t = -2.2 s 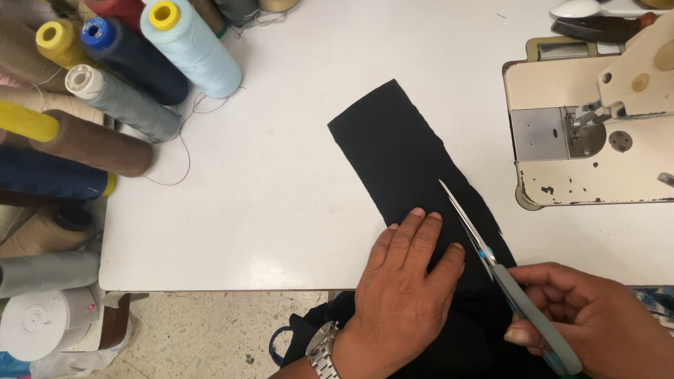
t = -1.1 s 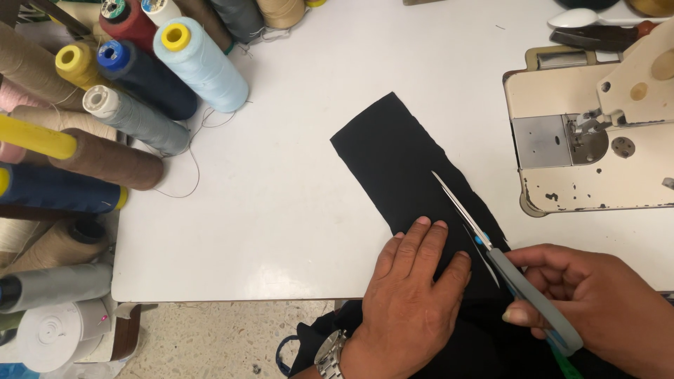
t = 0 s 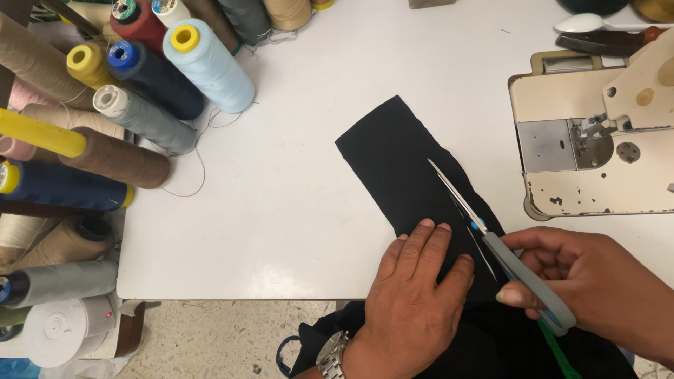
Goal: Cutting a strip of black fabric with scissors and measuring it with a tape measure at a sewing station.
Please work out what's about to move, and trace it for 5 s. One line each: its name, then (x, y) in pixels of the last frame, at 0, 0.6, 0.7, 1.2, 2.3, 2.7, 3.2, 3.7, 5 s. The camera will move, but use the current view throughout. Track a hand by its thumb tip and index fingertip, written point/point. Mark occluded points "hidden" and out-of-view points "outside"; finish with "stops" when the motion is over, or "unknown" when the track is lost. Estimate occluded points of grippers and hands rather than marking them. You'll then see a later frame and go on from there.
grey-handled scissors: (490, 240) (482, 228) (481, 227) (476, 229) (602, 264) outside hidden hidden hidden
wide black fabric strip: (416, 200) (416, 200) (416, 200) (416, 200) (441, 195) (579, 228) hidden hidden hidden
left hand: (466, 277)/(467, 257) (464, 281)/(467, 261) (464, 280)/(466, 261) (445, 262)/(443, 241) (419, 61)/(419, 47) outside outside unknown
right hand: (497, 295)/(491, 256) (489, 284)/(484, 246) (488, 281)/(482, 244) (485, 276)/(476, 238) (489, 284)/(486, 227) (505, 302)/(505, 220) (511, 311)/(511, 208) (511, 290)/(512, 209) (579, 301)/(532, 217)

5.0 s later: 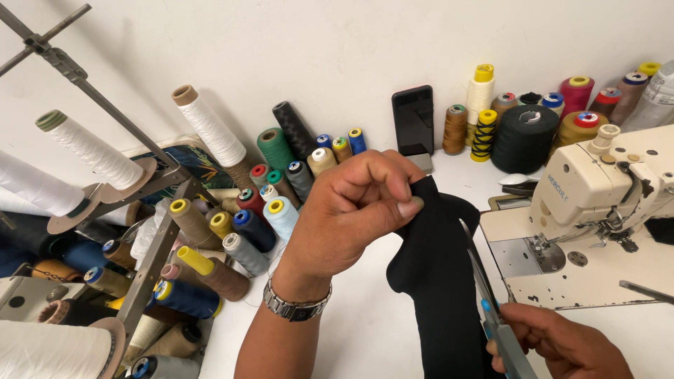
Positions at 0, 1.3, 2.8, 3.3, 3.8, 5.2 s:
grey-handled scissors: (494, 316) (497, 317) (519, 302) (633, 308) (638, 299) (638, 299)
wide black fabric strip: (442, 293) (447, 299) (444, 293) (372, 210) (411, 223) (412, 288)
left hand: (414, 206)/(398, 201) (423, 226)/(408, 220) (413, 201)/(403, 193) (345, 171)/(343, 177) (382, 184)/(369, 201) (380, 223)/(378, 192)
right hand: (548, 369)/(507, 308) (532, 365)/(500, 308) (523, 373)/(516, 296) outside unknown

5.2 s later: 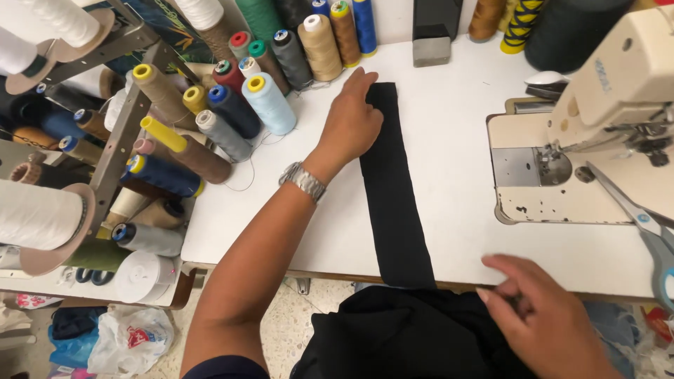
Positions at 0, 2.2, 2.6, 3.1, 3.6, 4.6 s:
grey-handled scissors: (645, 221) (645, 221) (645, 221) (645, 221) (580, 291) (505, 372)
wide black fabric strip: (393, 187) (410, 190) (410, 190) (410, 190) (401, 192) (409, 196)
left hand: (370, 115)/(375, 77) (410, 272)/(408, 256) (460, 303)/(454, 290) (441, 292)/(442, 290) (426, 300)/(428, 299) (453, 294)/(453, 311)
right hand: (481, 299)/(478, 260) (578, 326)/(592, 310) unknown

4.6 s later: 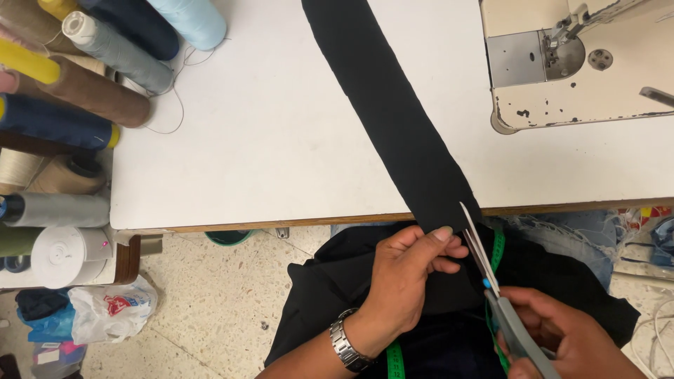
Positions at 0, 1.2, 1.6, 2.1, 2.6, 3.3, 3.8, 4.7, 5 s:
left hand: (447, 230)/(449, 249) (448, 233)/(433, 258) (455, 223)/(463, 227) (455, 225)/(463, 229) (454, 225)/(462, 228) (459, 232)/(466, 232) (462, 235)/(459, 239) (457, 242)/(464, 241) (455, 249)/(461, 247)
right hand: (501, 361)/(496, 291) (492, 360)/(491, 295) (495, 361)/(493, 298) (488, 366)/(492, 295) (492, 366)/(496, 302) (491, 361)/(498, 296) (493, 363)/(497, 302) stops

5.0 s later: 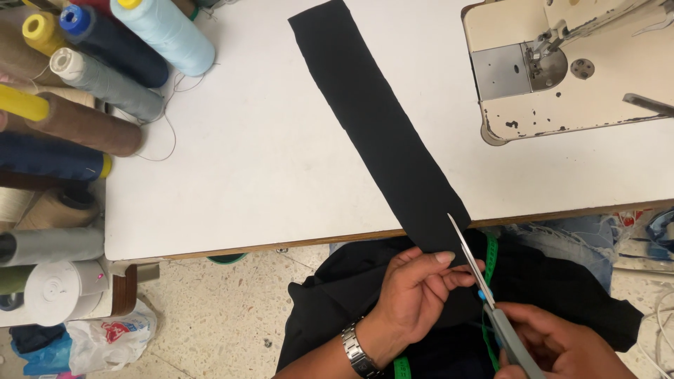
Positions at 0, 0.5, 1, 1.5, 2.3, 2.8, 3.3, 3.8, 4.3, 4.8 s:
grey-handled scissors: (490, 302) (487, 302) (486, 300) (486, 298) (485, 289) (487, 285) (488, 280) (486, 273) (483, 264) (484, 259)
wide black fabric strip: (379, 135) (381, 140) (387, 144) (389, 151) (391, 158) (394, 162) (401, 170) (404, 177) (406, 183) (408, 188)
left hand: (452, 258)/(457, 256) (452, 265)/(451, 273) (455, 272)/(464, 265) (458, 279)/(452, 285) (461, 287)/(465, 285) (463, 293)/(471, 290) (469, 305)/(474, 305) (473, 315)/(474, 312) (476, 323)/(479, 317) (480, 323)/(478, 326)
right hand: (498, 373)/(497, 306) (494, 377)/(490, 308) (489, 370)/(489, 307) (485, 364)/(486, 305) (473, 345)/(472, 301) (474, 342)/(475, 298) (478, 333)/(480, 293) (476, 324)/(482, 286) (469, 317)/(472, 284) (469, 311)/(474, 279)

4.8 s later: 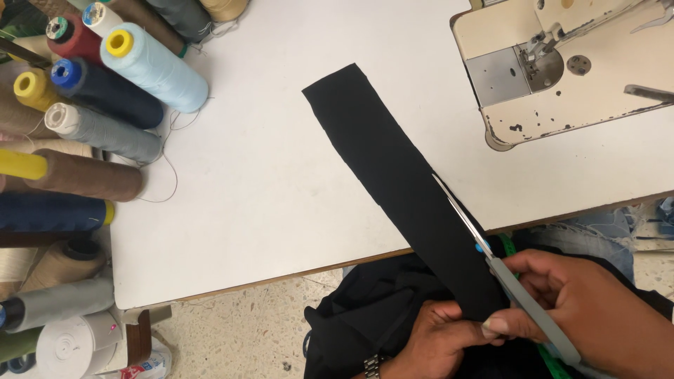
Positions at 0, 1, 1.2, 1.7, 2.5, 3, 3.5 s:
grey-handled scissors: (494, 261) (486, 250) (486, 248) (481, 246) (467, 233) stops
wide black fabric strip: (409, 197) (413, 208) (413, 209) (413, 215) (412, 222) (413, 227) (413, 233)
left hand: (498, 328)/(497, 330) (503, 342)/(503, 340) (505, 343)/(505, 343) (502, 347)/(495, 350) (501, 358)/(476, 363) (501, 361)/(484, 367) (502, 363)/(483, 370)
right hand: (486, 317)/(487, 283) (474, 305)/(479, 277) (474, 305)/(483, 278) (471, 307)/(477, 271) (453, 288)/(466, 263) (452, 291)/(467, 262) (454, 288)/(475, 258)

